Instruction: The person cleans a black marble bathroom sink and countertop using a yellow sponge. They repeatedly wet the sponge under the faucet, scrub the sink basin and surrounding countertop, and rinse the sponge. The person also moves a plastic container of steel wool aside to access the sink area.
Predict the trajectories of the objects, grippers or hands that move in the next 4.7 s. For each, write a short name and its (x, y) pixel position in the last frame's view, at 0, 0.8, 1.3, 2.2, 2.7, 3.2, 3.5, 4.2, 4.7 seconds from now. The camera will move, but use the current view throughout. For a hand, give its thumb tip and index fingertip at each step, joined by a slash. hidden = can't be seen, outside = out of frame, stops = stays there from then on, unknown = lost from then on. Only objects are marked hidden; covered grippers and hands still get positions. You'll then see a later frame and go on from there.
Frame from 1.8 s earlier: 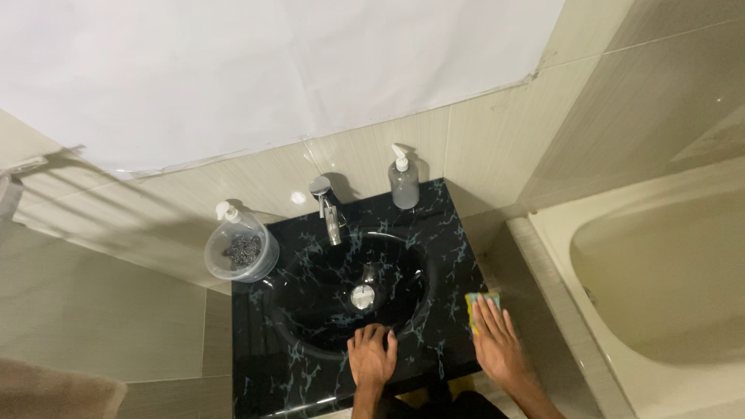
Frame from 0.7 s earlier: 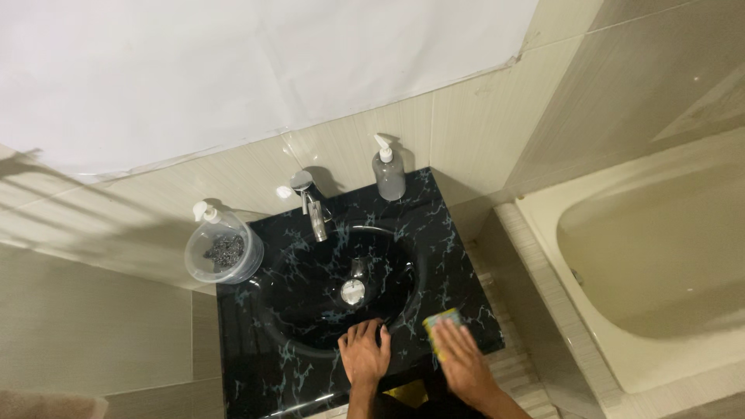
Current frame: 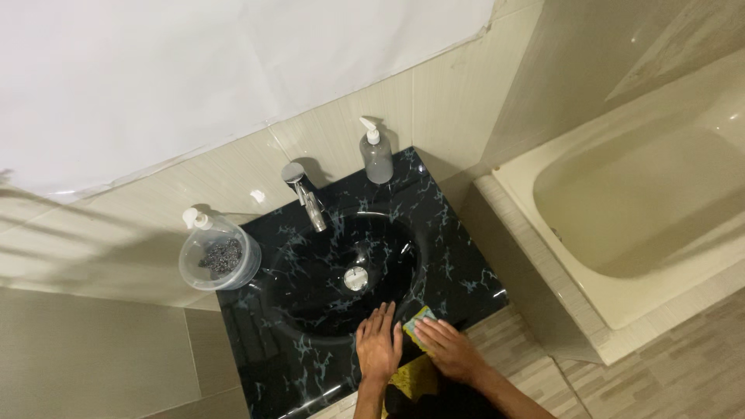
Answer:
yellow and green sponge: (420, 325) (499, 318) (424, 323) (456, 336) (377, 344) (345, 361) (372, 332) (324, 349) (284, 367)
left hand: (397, 323)/(390, 304) (361, 350)/(357, 329) (348, 359)/(342, 337) (325, 371)/(310, 347) (299, 371)/(279, 352) (288, 380)/(273, 358) (279, 386)/(260, 368) (251, 401)/(236, 389) (247, 408)/(248, 393)
right hand: (431, 348)/(420, 328) (491, 318)/(495, 309) (416, 344)/(421, 318) (439, 345)/(454, 329) (377, 365)/(370, 343) (356, 377)/(343, 354) (367, 343)/(362, 320) (327, 374)/(315, 350) (297, 391)/(274, 375)

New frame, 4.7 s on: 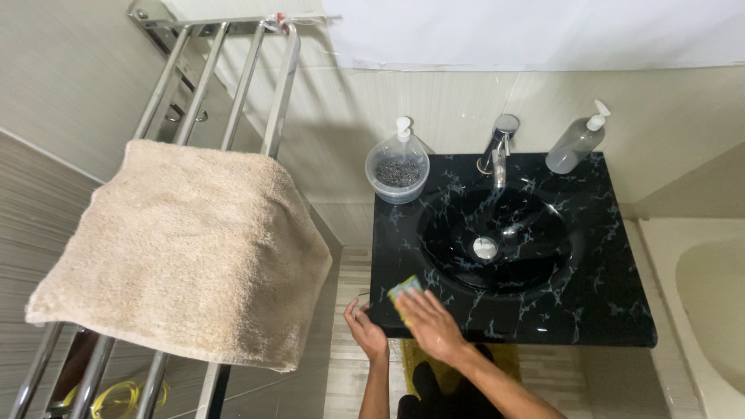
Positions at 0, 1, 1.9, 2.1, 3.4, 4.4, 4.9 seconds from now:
yellow and green sponge: (405, 293) (388, 269) (376, 266) (386, 233) (441, 269) (457, 293) (514, 289)
left hand: (356, 310)/(357, 299) (356, 308)/(373, 308) (360, 306)/(370, 307) (358, 303)/(368, 307) (387, 293)/(361, 283) (373, 294)/(358, 284) (373, 297)/(358, 288)
right hand: (407, 319)/(396, 295) (391, 286)/(379, 266) (382, 287)/(369, 267) (383, 261)/(375, 242) (446, 282)/(444, 266) (456, 314)/(455, 288) (517, 299)/(513, 288)

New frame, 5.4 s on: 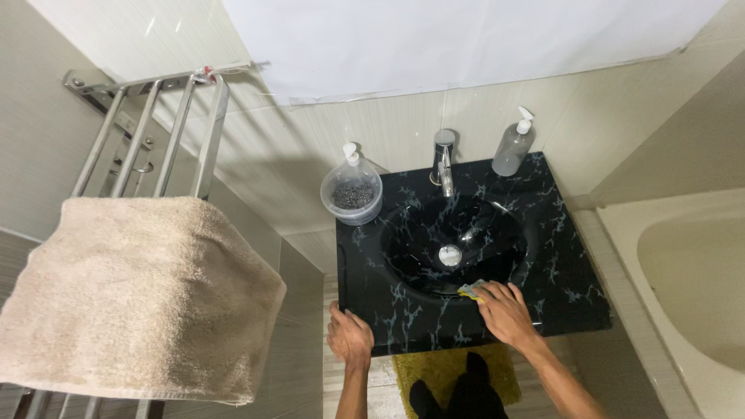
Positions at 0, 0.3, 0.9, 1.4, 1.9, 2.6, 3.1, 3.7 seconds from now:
yellow and green sponge: (473, 291) (450, 272) (447, 272) (508, 272) (481, 288) (484, 278) (489, 274) (489, 275)
round chrome drain stopper: (451, 255) (451, 255) (451, 255) (451, 255) (451, 255) (436, 243) (448, 236) (448, 240)
left hand: (350, 310)/(335, 301) (382, 305)/(362, 286) (426, 310)/(416, 286) (422, 306)/(416, 285) (447, 285)/(433, 256) (436, 261)/(422, 251) (463, 266)/(433, 245) (459, 264)/(438, 250)
right hand: (482, 302)/(477, 287) (456, 273)/(456, 274) (452, 278)/(452, 280) (505, 288)/(505, 273) (490, 292)/(488, 285) (490, 285)/(490, 279) (496, 282)/(494, 276) (496, 283)/(495, 277)

